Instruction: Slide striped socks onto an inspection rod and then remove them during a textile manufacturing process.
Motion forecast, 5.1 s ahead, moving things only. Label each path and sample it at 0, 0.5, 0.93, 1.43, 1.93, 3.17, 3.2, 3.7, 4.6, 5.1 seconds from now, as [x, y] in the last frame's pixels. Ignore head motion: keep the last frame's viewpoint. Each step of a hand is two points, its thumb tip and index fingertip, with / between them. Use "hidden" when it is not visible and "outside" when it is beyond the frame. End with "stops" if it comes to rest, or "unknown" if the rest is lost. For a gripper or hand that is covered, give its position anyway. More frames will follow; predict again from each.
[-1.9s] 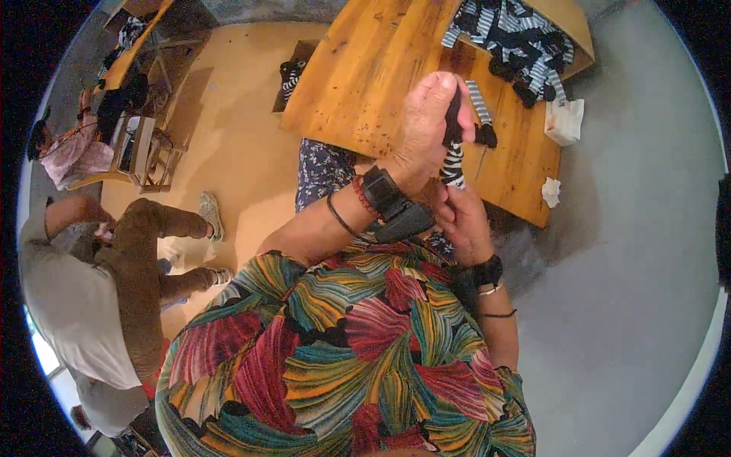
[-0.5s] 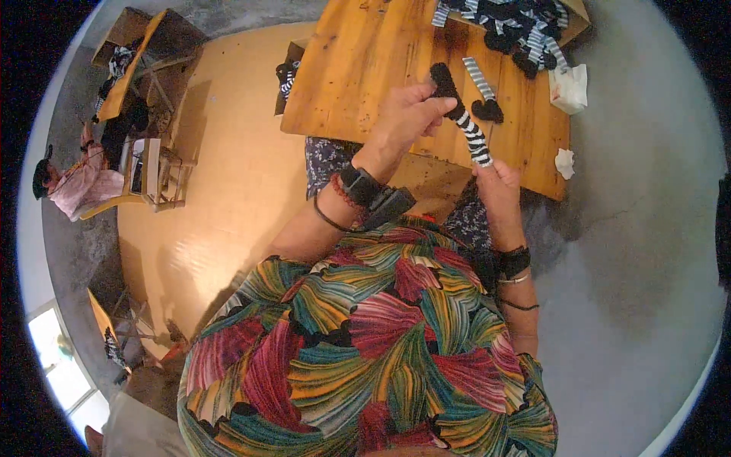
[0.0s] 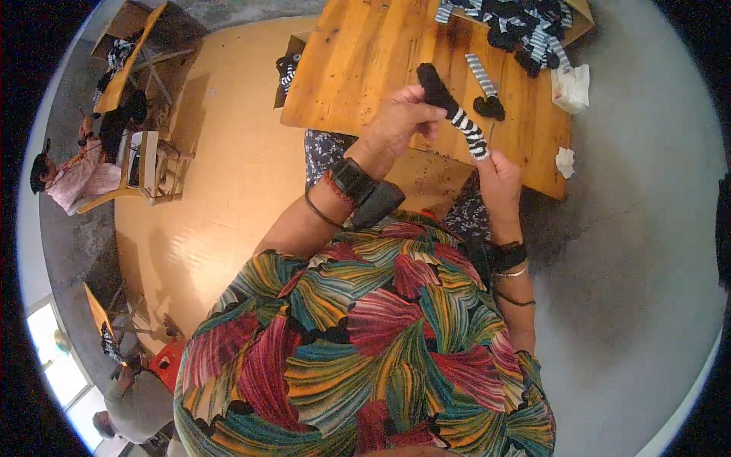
black and white striped sock: [456, 113] [393, 79] [436, 120] [454, 138] [438, 133] [413, 129] [414, 130] [394, 152] [294, 66] [294, 66]
thin black rod with gold band: hidden [461, 153] [515, 102] [477, 105] [449, 103] [468, 96] [468, 95] [451, 93] [516, 132] [529, 112]
left hand: [444, 107]/[447, 106] [369, 50]/[372, 54] [429, 85]/[432, 87] [414, 84]/[425, 90] [437, 111]/[446, 113] [412, 103]/[424, 115] [414, 106]/[425, 117] [399, 135]/[400, 136] [295, 78]/[299, 76] [373, 131]/[376, 129]
right hand: [479, 155]/[480, 166] [493, 184]/[496, 190] [490, 140]/[485, 141] [455, 145]/[451, 142] [437, 149]/[436, 141] [457, 117]/[454, 125] [457, 117]/[453, 124] [440, 126]/[440, 125] [503, 157]/[500, 160] [518, 127]/[518, 131]

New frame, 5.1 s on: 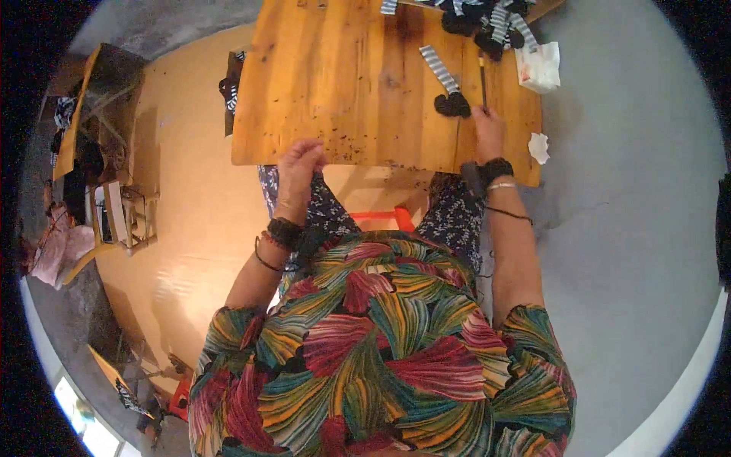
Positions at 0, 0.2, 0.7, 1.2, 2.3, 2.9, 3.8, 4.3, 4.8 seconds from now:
thin black rod with gold band: [483, 89] [451, 88] [396, 138] [464, 91] [426, 117] [418, 114] [416, 118] [419, 125] [389, 134]
black and white striped sock: [445, 81] [444, 86] [382, 145] [420, 171] [404, 227] [395, 200] [381, 211] [384, 221] [374, 222]
left hand: [319, 148]/[321, 144] [353, 164]/[355, 157] [368, 114]/[376, 114] [392, 116]/[403, 105] [404, 158]/[410, 161] [396, 148]/[401, 152] [408, 176]/[401, 174] [390, 158]/[394, 159] [382, 166]/[380, 171]
right hand: [473, 108]/[474, 111] [447, 108]/[457, 109] [404, 167]/[407, 162] [432, 130]/[429, 132] [417, 159]/[413, 164] [406, 154]/[404, 157] [412, 162]/[406, 163] [405, 162]/[404, 168] [400, 165]/[403, 165]

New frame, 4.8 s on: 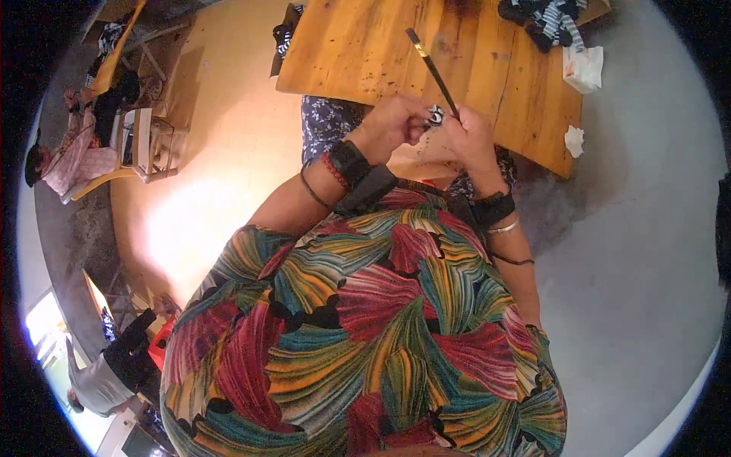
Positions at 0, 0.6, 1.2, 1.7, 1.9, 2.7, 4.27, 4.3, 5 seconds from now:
thin black rod with gold band: [441, 86] [485, 79] [472, 75] [456, 70] [456, 71] [471, 78] [487, 65] [491, 66] [478, 67]
black and white striped sock: [434, 117] [444, 105] [451, 99] [447, 91] [449, 104] [439, 102] [449, 90] [450, 90] [445, 98]
left hand: [431, 111]/[428, 115] [441, 101]/[445, 99] [445, 99]/[450, 97] [438, 95]/[440, 94] [442, 109]/[441, 111] [432, 87]/[436, 95] [440, 80]/[444, 89] [439, 80]/[443, 88] [437, 81]/[438, 88]
right hand: [447, 116]/[449, 118] [462, 107]/[457, 115] [447, 109]/[454, 112] [454, 97]/[451, 92] [453, 102]/[450, 98] [451, 107]/[447, 113] [461, 91]/[460, 80] [462, 91]/[462, 79] [454, 97]/[447, 88]

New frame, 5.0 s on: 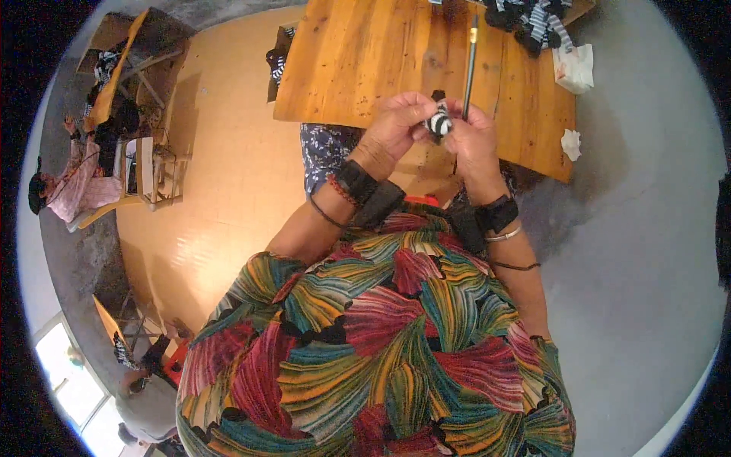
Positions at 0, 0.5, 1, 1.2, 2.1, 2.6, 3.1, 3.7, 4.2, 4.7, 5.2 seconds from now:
thin black rod with gold band: [468, 85] [463, 98] [463, 101] [473, 103] [471, 93] [454, 117] [445, 117] [434, 119] [430, 109] stops
black and white striped sock: [439, 120] [427, 125] [427, 128] [433, 120] [427, 111] [387, 75] [403, 75] [401, 83] [399, 70] [386, 72] [396, 73]
left hand: [429, 104]/[430, 111] [428, 105]/[430, 109] [433, 106]/[435, 114] [425, 111]/[427, 107] [440, 107]/[443, 104] [366, 53]/[373, 53] [394, 56]/[392, 56] [410, 65]/[409, 73] [399, 66]/[413, 61] [392, 44]/[400, 59] [421, 60]/[417, 73]
right hand: [447, 117]/[440, 108] [446, 128]/[447, 128] [450, 128]/[449, 134] [452, 124]/[451, 130] [450, 109]/[439, 118] [468, 149]/[462, 145] [468, 146]/[466, 144] [449, 141]/[445, 146] [447, 138]/[438, 147] [454, 147]/[444, 156] [447, 143]/[438, 155]

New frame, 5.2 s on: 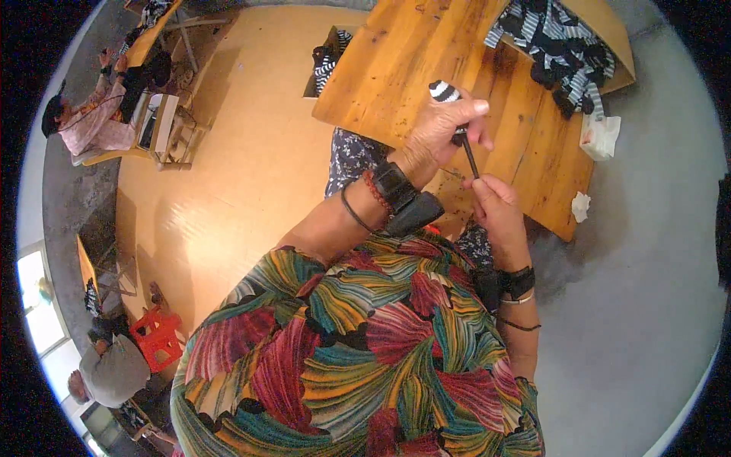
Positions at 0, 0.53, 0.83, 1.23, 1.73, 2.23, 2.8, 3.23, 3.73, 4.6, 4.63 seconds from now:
thin black rod with gold band: [468, 152] [461, 139] [464, 135] [465, 137] [461, 124] [476, 136] [469, 135] [477, 147] [475, 143] [487, 146] [484, 148]
black and white striped sock: [451, 109] [445, 88] [441, 88] [447, 85] [444, 67] [461, 86] [457, 77] [464, 93] [461, 81] stops
left hand: [478, 104]/[470, 113] [481, 99]/[475, 109] [448, 57]/[461, 57] [475, 85]/[454, 54] [472, 77]/[464, 69] [476, 63]/[481, 76] [487, 75]/[482, 64] [460, 51]/[487, 71] [487, 84]/[483, 74] [455, 36]/[469, 36] [458, 41]/[468, 40]
right hand: [476, 183]/[464, 192] [470, 168]/[456, 179] [475, 166]/[466, 176] [470, 161]/[459, 167] [463, 146]/[457, 151] [479, 165]/[469, 175] [472, 153]/[461, 164] [482, 170]/[469, 185] [473, 158]/[463, 163] [487, 166]/[480, 175] [485, 166]/[477, 176]

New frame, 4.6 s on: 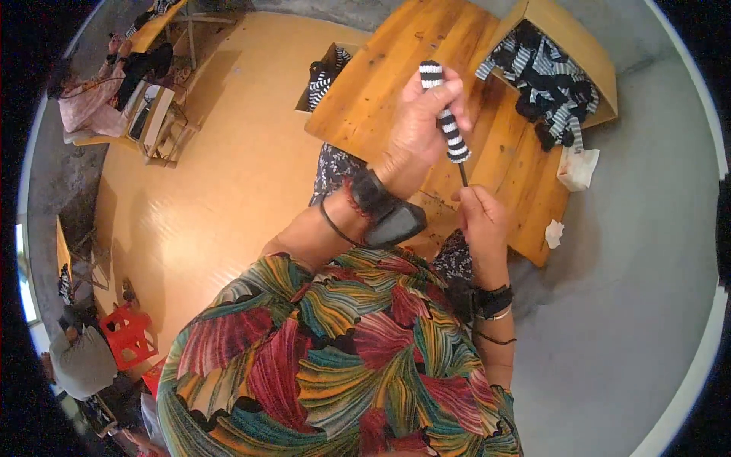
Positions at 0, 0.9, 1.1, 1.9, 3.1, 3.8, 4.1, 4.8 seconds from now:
thin black rod with gold band: [463, 174] [461, 185] [464, 182] [467, 173] [458, 186] [451, 180] [458, 183] [466, 189]
black and white striped sock: [444, 112] [444, 119] [447, 119] [442, 114] [433, 125] [443, 115] [437, 121] [444, 118]
left hand: [450, 75]/[459, 74] [420, 80]/[451, 97] [458, 100]/[458, 106] [411, 60]/[434, 64] [422, 74]/[435, 74] [445, 80]/[435, 65] [451, 100]/[445, 72] [424, 82]/[427, 79]
right hand: [462, 191]/[454, 200] [463, 194]/[455, 212] [465, 189]/[456, 204] [468, 188]/[469, 188] [459, 198]/[456, 211] [453, 199]/[446, 215] [453, 188]/[451, 205] [470, 211]/[465, 224]

